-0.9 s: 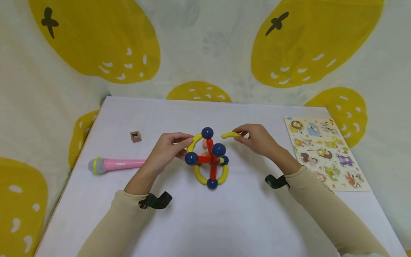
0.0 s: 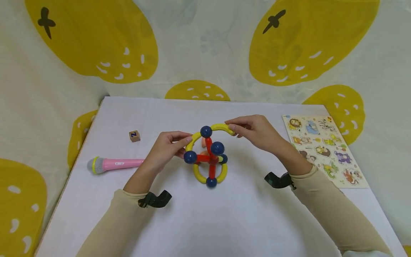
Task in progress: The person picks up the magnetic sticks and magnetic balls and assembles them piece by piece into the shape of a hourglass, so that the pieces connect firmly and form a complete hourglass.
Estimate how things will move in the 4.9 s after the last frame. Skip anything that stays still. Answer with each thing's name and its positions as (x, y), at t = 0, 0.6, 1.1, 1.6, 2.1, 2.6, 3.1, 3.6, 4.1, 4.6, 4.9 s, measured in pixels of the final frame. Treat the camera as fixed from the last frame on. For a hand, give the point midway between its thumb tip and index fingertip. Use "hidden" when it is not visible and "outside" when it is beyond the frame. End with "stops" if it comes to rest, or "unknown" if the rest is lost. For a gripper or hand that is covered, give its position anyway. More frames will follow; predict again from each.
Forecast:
blue magnetic ball: (218, 148) (217, 147) (219, 147) (229, 147) (234, 146) (233, 140) (229, 137) (220, 135) (218, 134) (217, 135) (220, 133)
yellow curved magnetic stick: (223, 127) (223, 127) (224, 128) (225, 131) (225, 131) (221, 130) (216, 129) (207, 130) (202, 130) (201, 131) (204, 130)
peach curved magnetic stick: (204, 142) (204, 142) (204, 142) (204, 142) (204, 142) (204, 142) (204, 142) (204, 142) (204, 142) (208, 142) (229, 136)
left hand: (196, 138) (196, 137) (196, 137) (196, 137) (196, 137) (193, 138) (198, 128) (195, 134) (192, 136) (193, 140) (197, 138)
right hand: (231, 127) (228, 137) (225, 137) (233, 142) (238, 140) (235, 133) (230, 131) (220, 127) (214, 131) (215, 142) (229, 138)

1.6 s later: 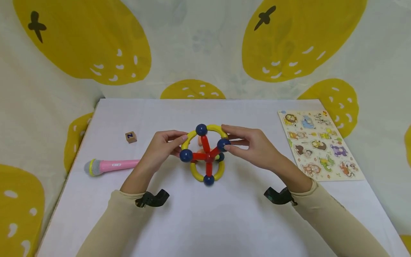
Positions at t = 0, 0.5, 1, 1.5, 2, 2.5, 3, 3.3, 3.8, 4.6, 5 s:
blue magnetic ball: (223, 145) (228, 143) (228, 137) (223, 135) (215, 133) (213, 133) (212, 133) (215, 131) (215, 121) (214, 116) (213, 116)
yellow curved magnetic stick: (218, 128) (218, 128) (214, 128) (209, 127) (200, 129) (196, 129) (195, 130) (198, 129) (200, 118) (198, 114) (197, 114)
peach curved magnetic stick: (200, 141) (200, 141) (200, 141) (200, 141) (200, 141) (200, 141) (203, 140) (223, 134) (232, 127) (227, 123) (226, 123)
magnetic stick-and-ball hourglass structure: (209, 156) (209, 156) (207, 157) (207, 158) (204, 159) (202, 159) (204, 160) (207, 158) (206, 147) (208, 142) (208, 142)
left hand: (191, 136) (191, 136) (188, 137) (193, 127) (190, 133) (187, 135) (188, 139) (192, 137) (192, 124) (190, 123) (193, 136)
right hand: (227, 139) (232, 137) (230, 131) (224, 129) (215, 125) (210, 130) (211, 141) (225, 136) (234, 129) (232, 122) (230, 123)

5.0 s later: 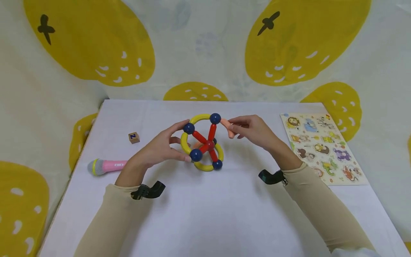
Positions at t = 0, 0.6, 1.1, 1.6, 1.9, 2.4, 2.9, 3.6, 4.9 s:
blue magnetic ball: (215, 119) (218, 115) (219, 116) (222, 118) (225, 120) (229, 123) stops
yellow curved magnetic stick: (200, 116) (202, 114) (204, 113) (207, 115) (209, 115) (214, 116) stops
peach curved magnetic stick: (228, 126) (224, 127) (226, 128) (227, 131) (227, 134) stops
left hand: (195, 138) (199, 134) (199, 132) (206, 129) (210, 129) (214, 131) (213, 132) (212, 132) (211, 145)

